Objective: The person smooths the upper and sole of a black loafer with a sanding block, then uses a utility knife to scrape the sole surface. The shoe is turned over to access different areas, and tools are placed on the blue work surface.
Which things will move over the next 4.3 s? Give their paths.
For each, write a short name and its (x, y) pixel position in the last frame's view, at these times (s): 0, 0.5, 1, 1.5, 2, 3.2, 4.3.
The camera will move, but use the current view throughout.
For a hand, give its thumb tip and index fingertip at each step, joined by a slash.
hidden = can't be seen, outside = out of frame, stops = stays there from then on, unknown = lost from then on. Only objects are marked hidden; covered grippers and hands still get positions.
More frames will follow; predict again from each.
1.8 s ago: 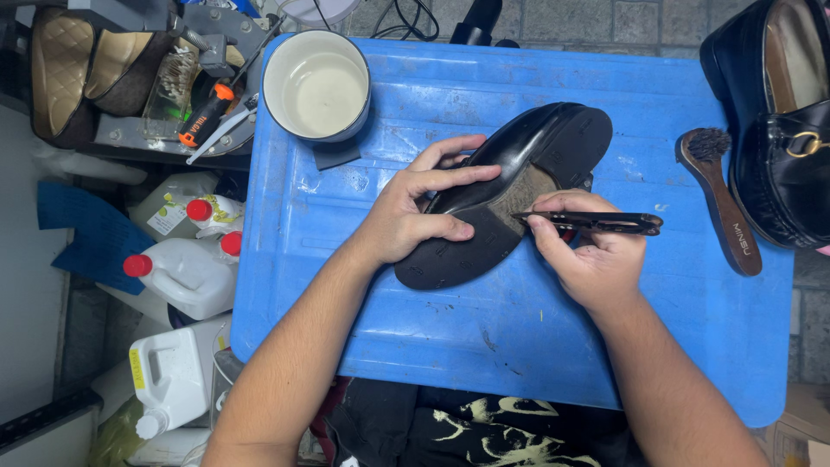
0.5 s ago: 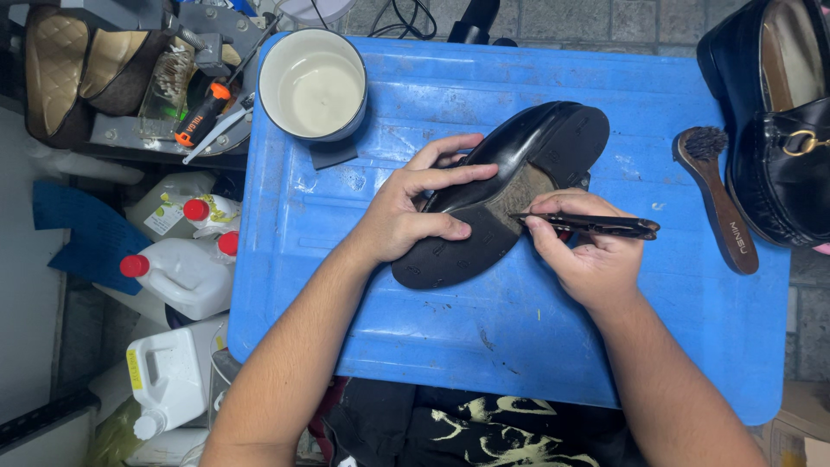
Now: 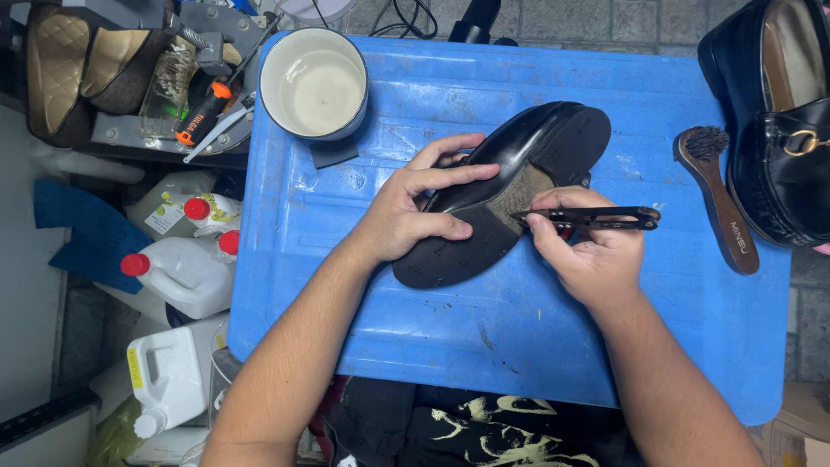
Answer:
black leather loafer with tan sole patch: (504, 196) (503, 196) (502, 194) (504, 190) (513, 178) stops
black thread snips: (587, 218) (588, 219) (597, 211) (606, 222) (605, 213) (600, 213) (596, 211)
left hand: (465, 242)/(492, 173) (465, 241)/(492, 172) (458, 235)/(490, 169) (456, 218)/(488, 161) (467, 213)/(491, 154) stops
right hand: (531, 220)/(543, 206) (532, 219)/(544, 204) (544, 216)/(556, 202) (544, 222)/(560, 207) (546, 212)/(558, 197) (541, 211)/(553, 197) (539, 211)/(549, 197)

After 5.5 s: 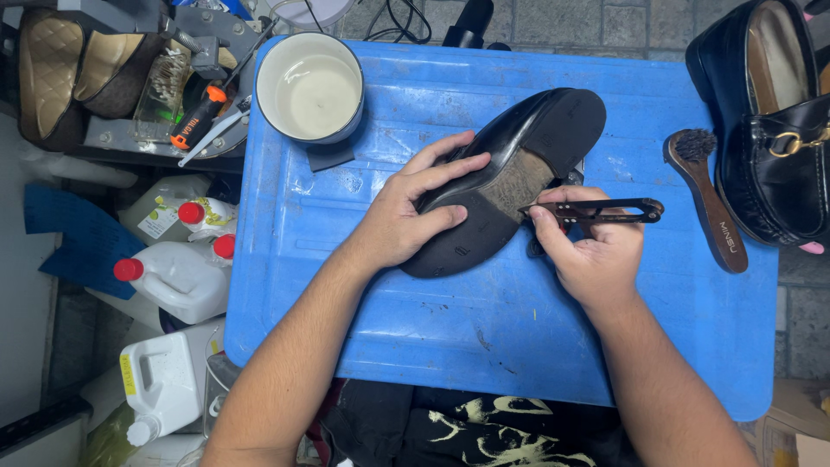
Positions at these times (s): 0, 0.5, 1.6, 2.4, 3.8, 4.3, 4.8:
black leather loafer with tan sole patch: hidden (505, 183) (505, 183) (506, 184) (507, 181) (504, 203) (501, 196)
black thread snips: (591, 211) (592, 211) (594, 197) (594, 204) (609, 202) (657, 181) (646, 188)
right hand: (537, 211)/(548, 199) (534, 211)/(547, 197) (539, 202)/(546, 191) (538, 207)/(547, 195) (553, 201)/(561, 191) (662, 175)/(618, 202) (635, 185)/(600, 203)

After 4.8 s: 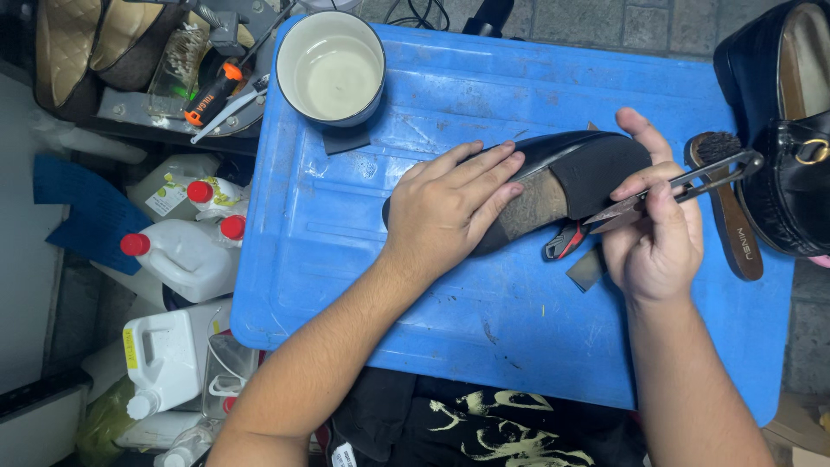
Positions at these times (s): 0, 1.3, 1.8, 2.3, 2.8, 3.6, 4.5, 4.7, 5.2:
black leather loafer with tan sole patch: (521, 189) (523, 168) stops
black thread snips: (674, 189) (606, 197) stops
left hand: (522, 195)/(517, 156) (525, 239)/(498, 139) stops
right hand: (663, 186)/(623, 202) (564, 201)/(580, 183) (554, 197)/(567, 190) stops

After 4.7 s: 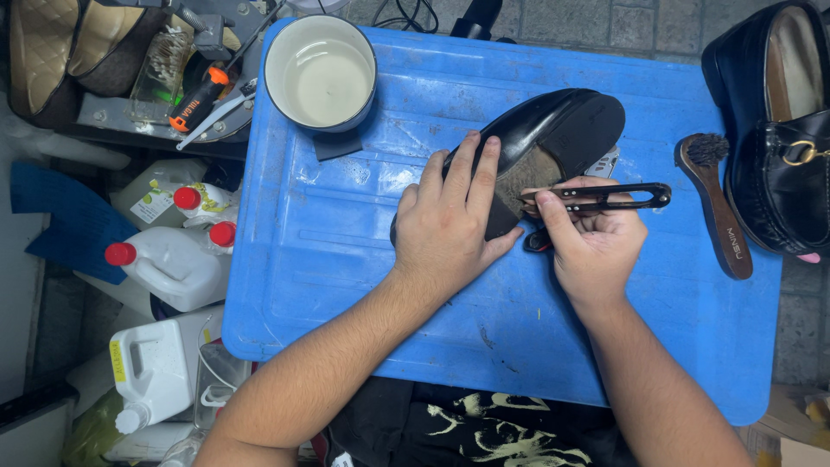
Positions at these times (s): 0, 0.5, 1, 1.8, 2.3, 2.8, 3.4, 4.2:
black leather loafer with tan sole patch: (516, 170) (515, 170) (517, 166) (518, 159) (522, 156) (526, 140) (520, 150) (514, 156)
black thread snips: (595, 197) (593, 200) (609, 201) (646, 173) stops
small dark gray sanding pad: hidden hidden hidden (591, 264) (592, 261) (593, 259) (592, 213) (549, 156)
left hand: (511, 241)/(493, 139) (513, 238)/(492, 139) (513, 237)/(493, 132) (502, 182)/(491, 129) (514, 237)/(473, 125) (503, 230)/(485, 127) (482, 226)/(497, 140) (475, 237)/(480, 145)
right hand: (546, 197)/(556, 187) (547, 199)/(556, 188) (557, 194)/(575, 183) (640, 183)/(657, 156) (518, 233)/(536, 175) (580, 271)/(593, 241) (613, 209)/(615, 199) (545, 179)/(550, 162)

